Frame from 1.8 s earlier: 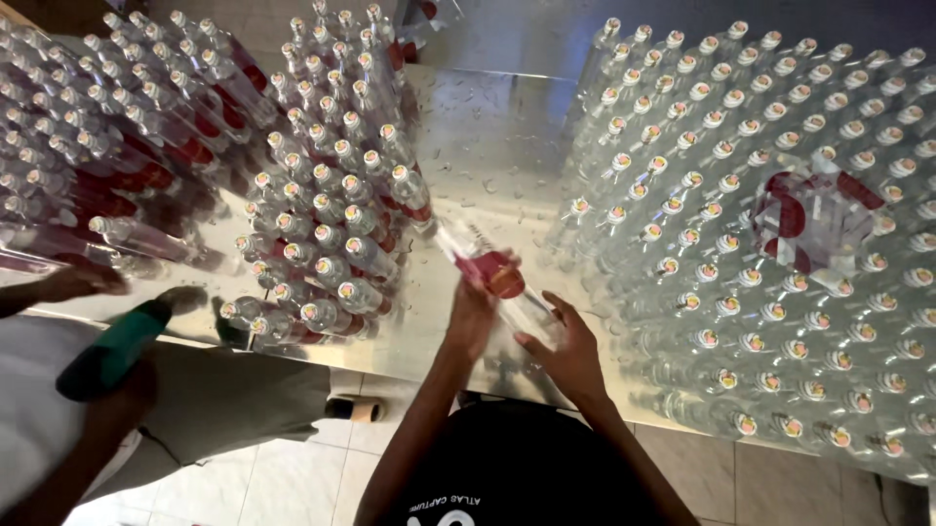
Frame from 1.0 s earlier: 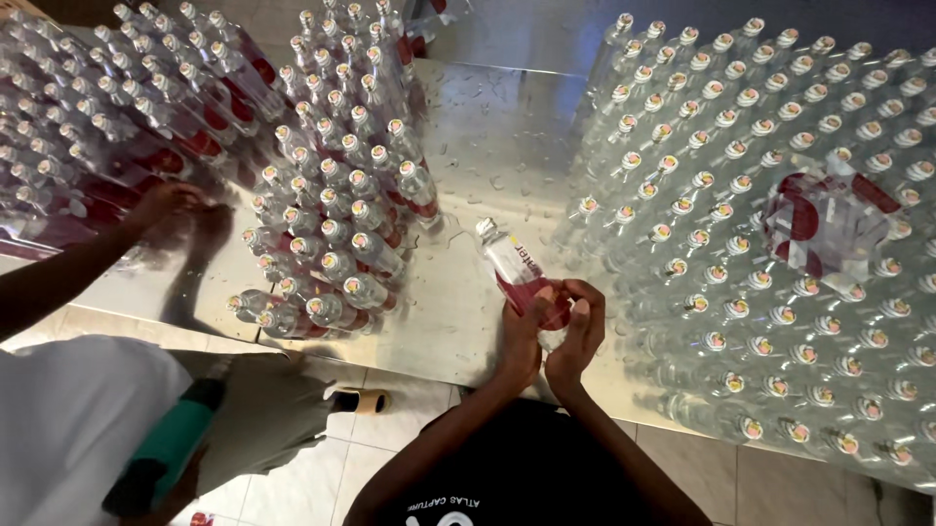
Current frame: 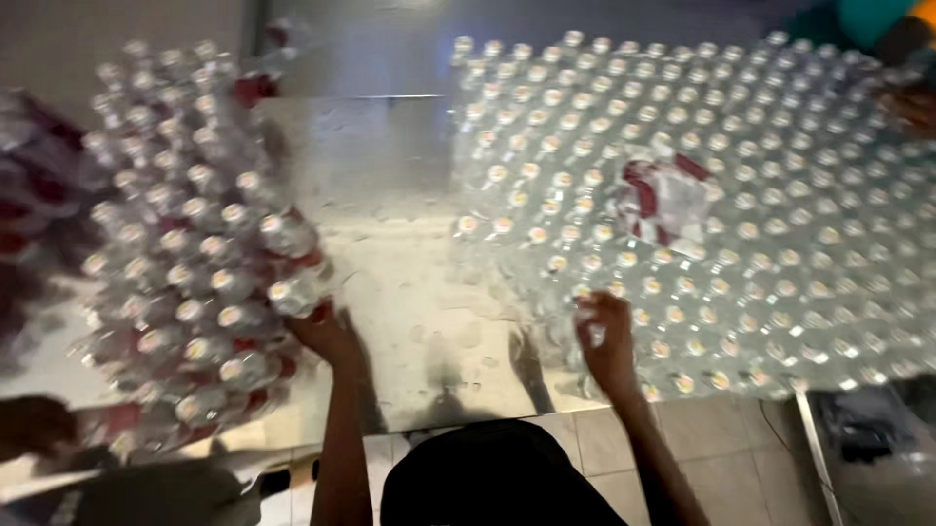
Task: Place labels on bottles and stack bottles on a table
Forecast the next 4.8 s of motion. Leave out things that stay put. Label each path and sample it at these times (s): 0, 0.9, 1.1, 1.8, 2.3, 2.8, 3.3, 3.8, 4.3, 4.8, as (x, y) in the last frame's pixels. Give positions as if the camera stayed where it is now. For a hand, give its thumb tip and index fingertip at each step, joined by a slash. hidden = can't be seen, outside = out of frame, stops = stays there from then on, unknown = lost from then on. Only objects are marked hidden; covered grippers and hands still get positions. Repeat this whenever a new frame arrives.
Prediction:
clear capped bottle: hidden (632, 387) (632, 387) (609, 390) (605, 394) (460, 376) (452, 353) (443, 327) (421, 332) (389, 347)
red and clear label sleeve: hidden (646, 232) (645, 240) (450, 316) (430, 326) (399, 315) (393, 307) (437, 317) (434, 336) (404, 353)
left hand: (328, 296)/(292, 304) (411, 311)/(403, 309) (461, 316)/(452, 293) (466, 332)/(450, 306) (437, 329)/(428, 324) (402, 315)/(401, 314) (402, 304)/(405, 303) (450, 337)/(431, 309) (436, 325)/(445, 321) (416, 337)/(396, 332)
right hand: (578, 314)/(585, 301) (662, 234)/(669, 223) (663, 246)/(668, 238) (589, 393)/(598, 392) (579, 393)/(622, 399) (479, 408)/(495, 370) (459, 390)/(479, 347) (440, 377)/(485, 311) (473, 371)/(459, 327) (424, 369)/(423, 308)

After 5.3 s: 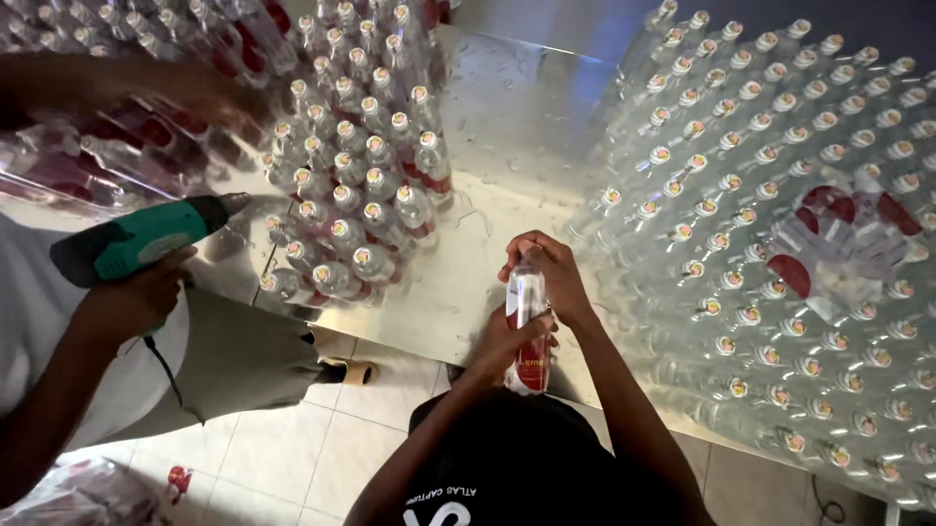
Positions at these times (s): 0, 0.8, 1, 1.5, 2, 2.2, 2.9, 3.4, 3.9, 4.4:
clear capped bottle: (528, 321) (434, 309) (380, 319) (370, 301) stops
red and clear label sleeve: (529, 339) (437, 316) (385, 324) (378, 305) stops
clear capped bottle: hidden hidden hidden hidden hidden hidden hidden (616, 214) (581, 243) (582, 321)
red and clear label sleeve: hidden hidden hidden (810, 270) (808, 265) (701, 287) (540, 274) (477, 276) (470, 294) (494, 279)
left hand: (557, 328)/(546, 308) (471, 309)/(428, 292) (419, 306)/(369, 301) (391, 314)/(350, 305) (445, 326)/(432, 320) (538, 301)/(534, 281) (534, 309)/(510, 262) (479, 286)/(473, 281) (474, 301)/(466, 301) (493, 279)/(484, 283)
right hand: (518, 244)/(504, 251) (542, 277)/(537, 256) (582, 310)/(576, 293) (773, 290)/(772, 269) (817, 286)/(819, 274) (729, 289)/(739, 283) (541, 300)/(546, 299) (600, 203)/(621, 185) (590, 252)/(608, 242) (570, 346)/(600, 304)

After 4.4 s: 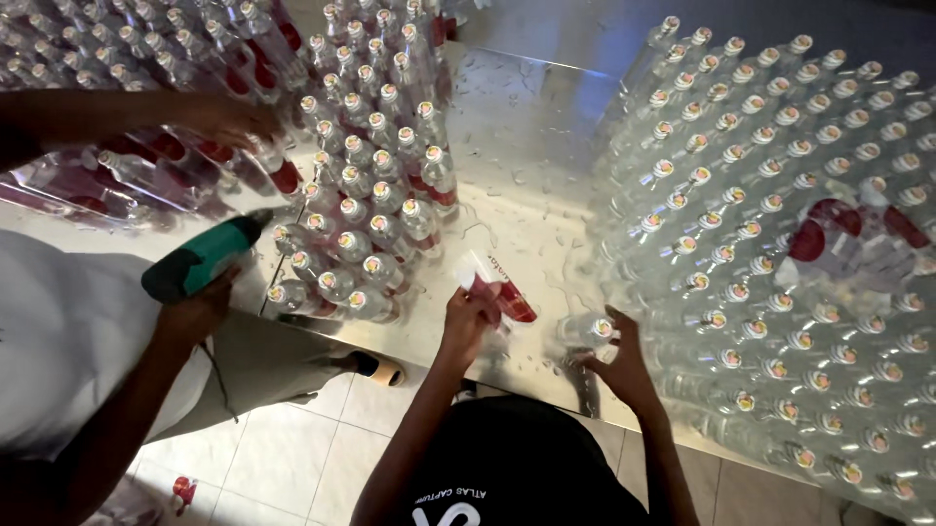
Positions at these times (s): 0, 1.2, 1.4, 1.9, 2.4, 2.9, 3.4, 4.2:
clear capped bottle: (585, 330) (548, 327) (545, 328) (539, 329) (541, 318) (561, 309) (575, 313) (574, 314)
red and clear label sleeve: (497, 288) (501, 278) (495, 278) (498, 268) (498, 260) (555, 291) (568, 304) (578, 323)
left hand: (496, 288)/(487, 291) (496, 273)/(495, 273) (517, 282)/(502, 268) (527, 283)/(499, 256) (521, 272)/(506, 254) (567, 320)/(546, 285) (558, 285)/(567, 272) (579, 296)/(567, 293)
right hand: (573, 355)/(603, 313) (546, 363)/(568, 331) (543, 365)/(566, 331) (537, 361)/(561, 339) (539, 357)/(548, 333) (544, 346)/(581, 299) (641, 373)/(611, 316) (648, 344)/(611, 314)

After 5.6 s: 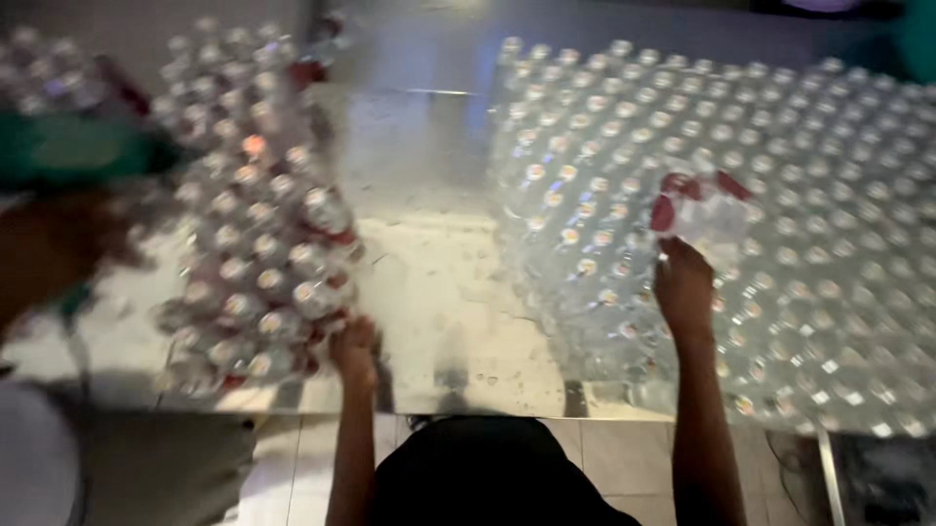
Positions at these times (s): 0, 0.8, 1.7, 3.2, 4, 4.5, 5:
red and clear label sleeve: (668, 222) (491, 368) (417, 331) (438, 355) (439, 416) (420, 403) (444, 317)
clear capped bottle: hidden hidden (538, 314) (515, 343) stops
clear capped bottle: hidden hidden (549, 260) (544, 267) (384, 334) (370, 346) (370, 346)
left hand: (361, 312)/(359, 321) (496, 374)/(494, 341) (431, 330)/(425, 320) (451, 355)/(440, 347) (467, 419)/(446, 392) (441, 400)/(431, 388) (456, 317)/(443, 324)
right hand: (661, 264)/(664, 241) (506, 351)/(496, 345) (542, 309)/(552, 298) (533, 266)/(566, 244) (382, 354)/(385, 311) (402, 387)/(395, 347) (494, 362)/(501, 354)

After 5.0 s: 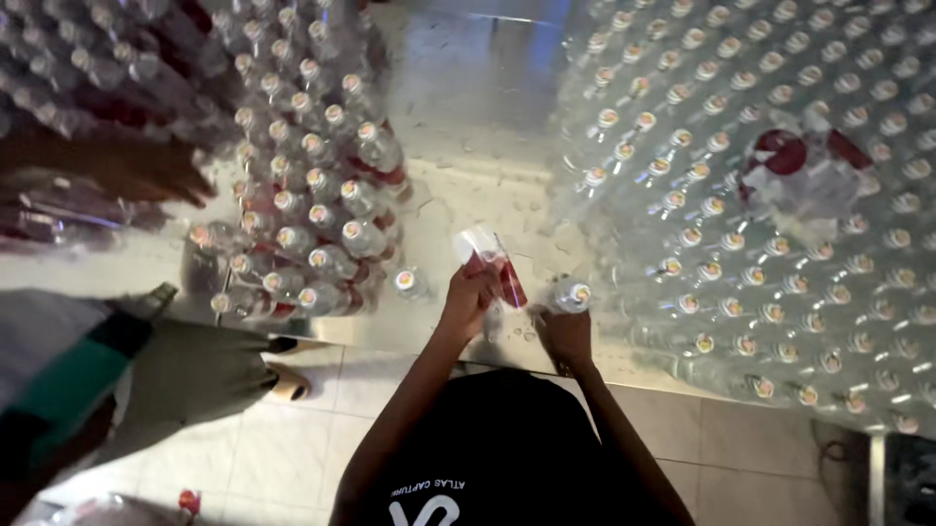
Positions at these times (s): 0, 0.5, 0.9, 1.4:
red and clear label sleeve: (491, 266) (478, 248) (486, 242) (492, 227)
clear capped bottle: (563, 298) (541, 302) (538, 295) (534, 290)
left hand: (505, 266)/(491, 272) (480, 232)/(486, 240) (493, 237)/(489, 234) (520, 251)/(486, 219)
right hand: (538, 316)/(547, 308) (531, 332)/(553, 296) (536, 330)/(558, 298) (522, 332)/(546, 298)

